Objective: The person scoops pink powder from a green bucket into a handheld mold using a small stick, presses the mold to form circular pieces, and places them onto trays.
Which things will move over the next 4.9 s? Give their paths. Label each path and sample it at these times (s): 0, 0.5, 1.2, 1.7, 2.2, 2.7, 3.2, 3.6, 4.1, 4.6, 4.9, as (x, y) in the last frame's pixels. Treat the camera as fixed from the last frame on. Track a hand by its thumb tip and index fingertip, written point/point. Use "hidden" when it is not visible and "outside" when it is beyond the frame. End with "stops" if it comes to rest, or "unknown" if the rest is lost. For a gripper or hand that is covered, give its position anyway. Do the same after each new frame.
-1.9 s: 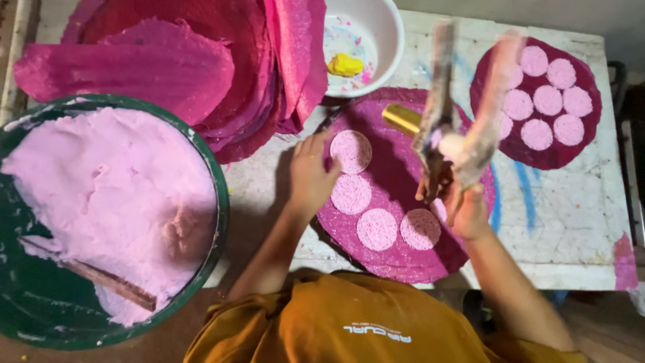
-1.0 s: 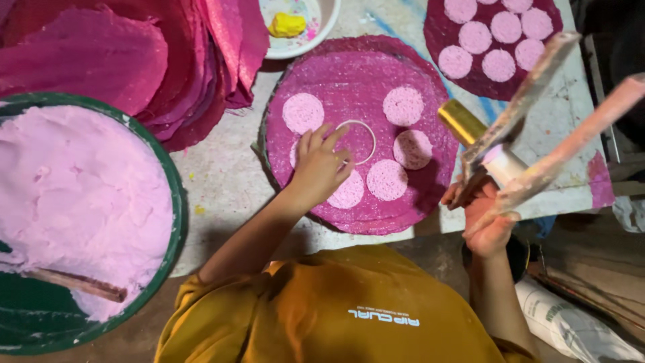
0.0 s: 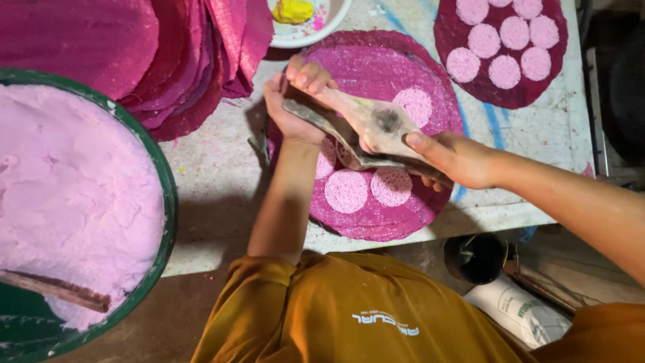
wooden press mold with brass barrel: (355, 153) (346, 133) (361, 128) (387, 113) (491, 163) (516, 184) (493, 174) (494, 183) (493, 178) (482, 173) (470, 171)
wooden press handle with white plunger: (383, 123) (374, 114) (387, 108) (431, 114) (526, 179) (549, 197) (526, 187) (524, 196) (524, 193) (516, 185) (504, 179)
thin white ring: (356, 147) (356, 147) (356, 147) (356, 147) (362, 141) (340, 88) (323, 140) (316, 136) (316, 140) (324, 141) (336, 135)
left hand: (277, 76)/(292, 80) (272, 56)/(283, 63) (287, 49)/(299, 56) (334, 130)/(331, 102) (375, 169)/(354, 107) (274, 83)/(280, 72) (326, 199)/(331, 164) (354, 183)/(365, 154) (352, 182)/(360, 152) (323, 167)/(303, 109) (335, 161)/(318, 107)
right hand: (416, 134)/(426, 180) (397, 130)/(409, 158) (407, 122)/(420, 152) (468, 160)/(426, 158) (532, 217)/(483, 184) (547, 238)/(498, 194) (526, 228)/(478, 187) (526, 235)/(480, 194) (526, 231)/(478, 186) (517, 229)/(467, 188) (504, 223)/(455, 194)

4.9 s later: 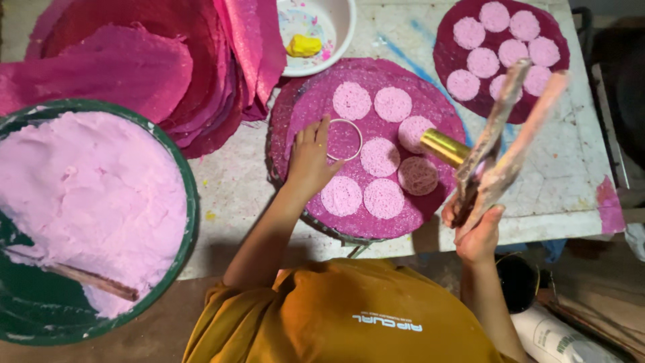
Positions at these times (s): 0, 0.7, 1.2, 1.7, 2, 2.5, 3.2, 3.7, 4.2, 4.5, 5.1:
wooden press mold with brass barrel: (470, 165) (340, 131) (343, 123) (359, 124) (333, 68) outside outside outside outside outside outside
wooden press handle with white plunger: (504, 171) (351, 104) (353, 100) (370, 100) (362, 39) outside outside outside outside outside outside
flat wooden stick: (85, 277) (85, 277) (85, 277) (85, 277) (85, 277) (85, 277) (53, 276) (31, 275) (106, 262) (178, 269) (128, 295)
left hand: (342, 165)/(324, 115) (265, 66)/(280, 77) (280, 72)/(288, 82) (296, 69)/(303, 84) (324, 73)/(317, 69) (250, 360)/(266, 345) outside outside outside outside outside
right hand: (506, 213)/(459, 190) (379, 111)/(404, 147) (378, 105)/(402, 125) (395, 103)/(415, 129) (389, 89)/(402, 83) outside outside (70, 277)/(53, 269) (144, 266)/(106, 277) (208, 258)/(159, 276) (167, 290)/(108, 305)

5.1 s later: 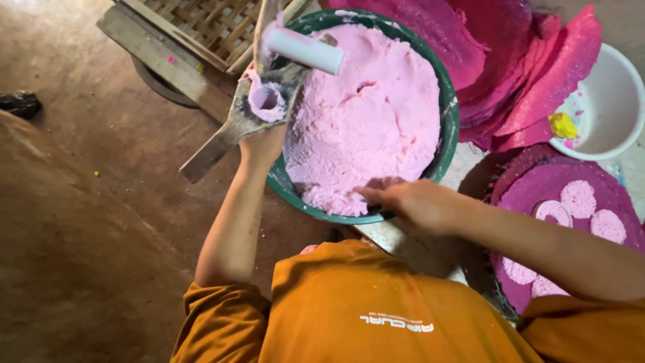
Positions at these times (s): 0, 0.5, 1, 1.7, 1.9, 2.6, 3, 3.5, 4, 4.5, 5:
wooden press mold with brass barrel: (262, 105) (314, 146) (303, 135) (294, 116) (292, 104) (328, 138) (298, 135) (319, 148) (318, 144) (284, 108) (289, 89)
wooden press handle with white plunger: (268, 38) (368, 76) (353, 65) (322, 35) (306, 38) (382, 76) (347, 88) (379, 107) (378, 96) (311, 17) (293, 19)
flat wooden stick: (371, 194) (434, 141) (429, 124) (368, 132) (369, 169) (406, 134) (454, 153) (439, 147) (434, 156) (358, 161) (358, 160)
left hand: (286, 94)/(264, 66) (340, 131)/(331, 95) (343, 139)/(335, 100) (321, 102)/(305, 70) (314, 97)/(296, 57) (339, 120)/(330, 71) (336, 136)/(333, 136) (350, 148)/(348, 126) (350, 138)/(343, 93) (312, 95)/(295, 55) (307, 78)/(268, 33)
right hand: (398, 214)/(358, 189) (445, 149)/(423, 135) (438, 132)/(419, 114) (393, 154)/(371, 109) (389, 174)/(371, 142) (412, 143)/(398, 136) (428, 168)/(416, 152) (379, 158)/(380, 148) (385, 159)/(385, 146) (369, 167)/(357, 138) (367, 163)/(357, 141)

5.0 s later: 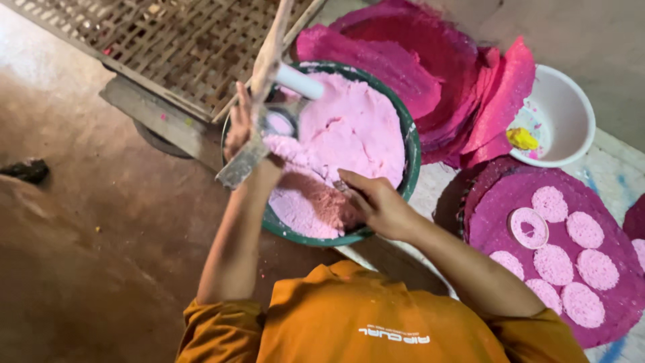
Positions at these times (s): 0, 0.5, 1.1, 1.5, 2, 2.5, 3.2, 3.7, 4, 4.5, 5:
wooden press mold with brass barrel: (270, 129) (225, 118) (494, 256) (589, 319) outside (585, 195) (590, 204) outside outside outside (575, 247)
wooden press handle with white plunger: (268, 69) (235, 52) outside outside outside (627, 199) (636, 214) outside outside outside (627, 245)
thin white ring: (529, 228) (529, 228) (529, 228) (529, 228) (529, 228) (529, 228) (529, 228) (546, 216) (541, 217) (512, 219) (512, 219)
flat wooden stick: (343, 188) (366, 187) (329, 202) stops
left hand: (285, 118)/(247, 83) (254, 121)/(234, 95) (529, 302)/(540, 259) (605, 348)/(588, 328) outside (565, 115)/(582, 124) (543, 191)/(546, 175) (561, 229)/(570, 188) (554, 241)/(558, 185) (520, 246)/(526, 188) (565, 146)/(610, 156)
right hand: (348, 190)/(337, 171) (384, 194)/(355, 168) outside outside outside/(638, 294) outside/(616, 260) outside/(605, 257) outside outside outside (628, 263)/(578, 282)

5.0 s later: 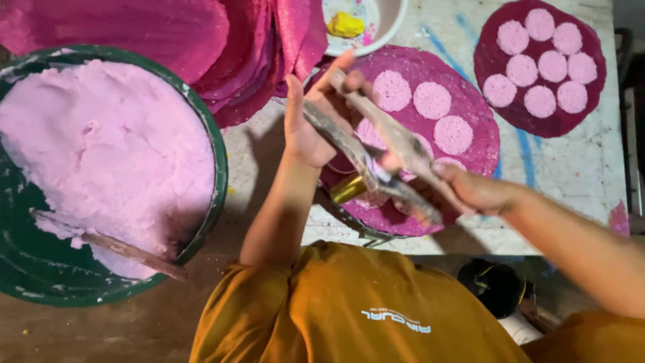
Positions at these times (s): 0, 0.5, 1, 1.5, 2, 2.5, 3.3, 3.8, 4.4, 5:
wooden press mold with brass barrel: (369, 175) (336, 151) (330, 130) (343, 130) (342, 129) (400, 127) (475, 167) (497, 184) (375, 229) outside
wooden press handle with white plunger: (411, 151) (360, 122) (355, 112) (366, 112) (369, 119) (429, 126) (504, 174) (521, 197) (407, 226) outside
thin white ring: (341, 154) (341, 154) (341, 154) (341, 154) (341, 154) (333, 157) (333, 135) (341, 98) (335, 100) (335, 100)
left hand: (288, 79)/(343, 66) (247, 75)/(272, 83) (249, 51)/(272, 64) (278, 57)/(292, 68) (275, 66)/(314, 74) (321, 169)/(314, 128) (339, 167)/(322, 100) (338, 116)/(330, 59) (383, 233)/(392, 206) outside/(257, 334)
right hand: (433, 157)/(408, 190) (389, 131)/(404, 170) (376, 124)/(384, 141) (390, 124)/(402, 151) (391, 132)/(391, 143) (441, 168)/(408, 172) (502, 210)/(455, 195) (519, 231)/(473, 205) (423, 266)/(431, 231) outside

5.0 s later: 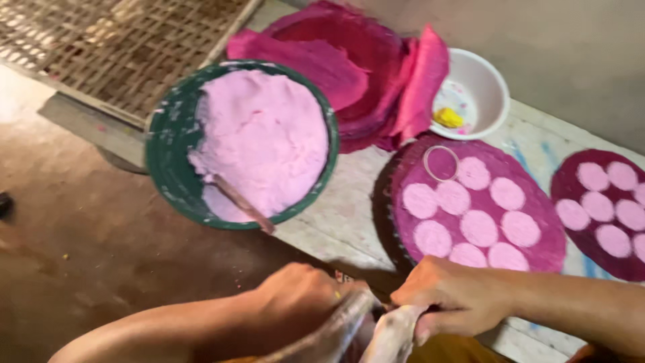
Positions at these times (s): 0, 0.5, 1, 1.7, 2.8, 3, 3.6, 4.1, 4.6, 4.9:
wooden press mold with brass barrel: (345, 325) (191, 179) (125, 156) (138, 143) (200, 153) (192, 161) (149, 141) (141, 115) (266, 204) (332, 253)
wooden press handle with white plunger: (393, 333) (275, 111) (116, 98) (133, 87) (240, 103) (226, 112) (151, 86) (133, 57) (351, 131) (395, 280)
flat wooden stick: (238, 200) (228, 181) (217, 161) (249, 181) (267, 114) (250, 137) (249, 139) (229, 181) (225, 184) (221, 186)
left hand: (334, 320)/(347, 301) (183, 189)/(206, 182) (155, 143)/(123, 123) (164, 132)/(138, 111) (229, 162)/(223, 145) (215, 151)/(205, 121) (188, 138)/(183, 117) (172, 113)/(137, 87) (281, 234)/(296, 202) (349, 270)/(348, 245)
right hand: (422, 341)/(423, 323) (296, 88)/(279, 73) (226, 167)/(230, 164) (252, 191)/(241, 188) (254, 147)/(250, 141) (241, 158)/(231, 147) (266, 159)/(258, 146) (248, 193)/(239, 176) (365, 156)/(331, 119) (398, 286)/(405, 262)

